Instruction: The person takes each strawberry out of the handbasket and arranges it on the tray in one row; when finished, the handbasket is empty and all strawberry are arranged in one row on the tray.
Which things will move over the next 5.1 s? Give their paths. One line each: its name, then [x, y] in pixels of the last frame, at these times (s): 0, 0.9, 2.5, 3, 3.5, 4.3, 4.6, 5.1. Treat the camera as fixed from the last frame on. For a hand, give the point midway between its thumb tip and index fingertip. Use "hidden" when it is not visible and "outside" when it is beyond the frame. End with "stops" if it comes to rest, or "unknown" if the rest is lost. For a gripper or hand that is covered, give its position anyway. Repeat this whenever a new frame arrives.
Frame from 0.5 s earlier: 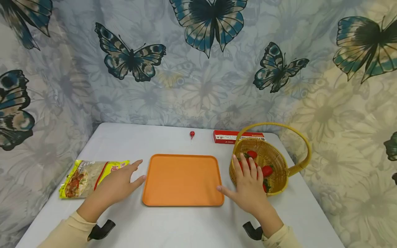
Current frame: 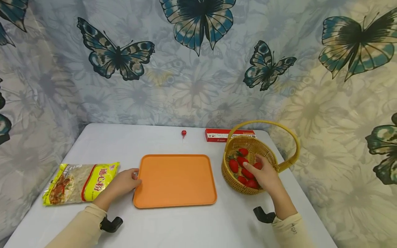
red strawberry: [243, 152] [243, 152] hidden [247, 152] [179, 158] [146, 163] stops
right hand: [256, 159] [253, 145] [247, 149] [246, 147] [180, 154] [152, 158] [151, 158] [153, 155]

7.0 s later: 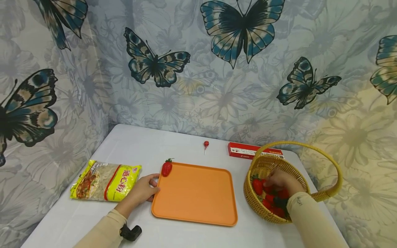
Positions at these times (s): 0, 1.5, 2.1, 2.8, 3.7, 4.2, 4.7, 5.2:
red strawberry: [269, 187] [232, 174] [195, 176] [183, 172] [178, 170] stops
right hand: [273, 185] [236, 170] [201, 172] [190, 170] [185, 168] [184, 167] [186, 166] [227, 165]

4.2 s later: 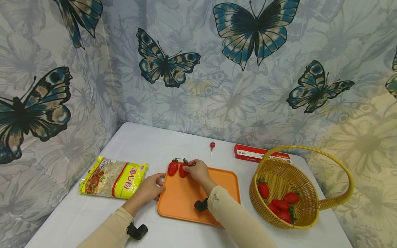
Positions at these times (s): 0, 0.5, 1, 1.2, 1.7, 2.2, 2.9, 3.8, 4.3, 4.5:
red strawberry: [264, 190] [264, 190] [264, 190] [264, 190] [264, 190] [264, 190] [263, 192] [270, 175] [221, 169] [207, 171]
right hand: [191, 168] [192, 166] [234, 167] [263, 172] [281, 183] [278, 193] [269, 190] [276, 170] [228, 167] [215, 169]

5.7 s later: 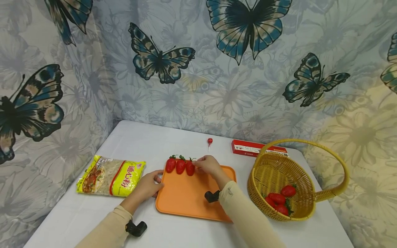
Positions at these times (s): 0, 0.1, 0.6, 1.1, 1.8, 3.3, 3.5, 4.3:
red strawberry: [277, 198] [277, 198] [277, 198] [277, 198] [277, 198] [272, 197] [270, 194] [266, 175]
right hand: [201, 164] [205, 163] [261, 163] [291, 180] [275, 193] [284, 200] [280, 195] [272, 170]

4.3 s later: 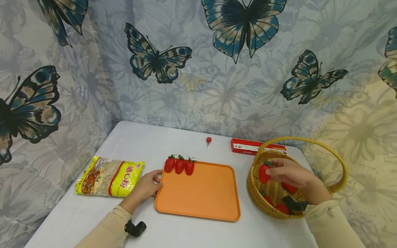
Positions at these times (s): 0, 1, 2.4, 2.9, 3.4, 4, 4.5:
red strawberry: [264, 173] [200, 168] stops
red strawberry: [289, 187] [289, 187] [289, 187] [289, 187] [283, 183] [277, 180] [263, 168]
right hand: [270, 168] [206, 164] [290, 169] unknown

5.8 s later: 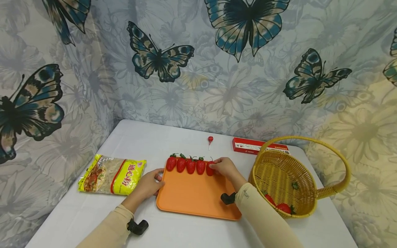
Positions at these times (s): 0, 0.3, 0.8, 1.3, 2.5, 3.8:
right hand: [217, 166] [216, 166] [219, 164] [256, 169] [275, 191] [273, 198]

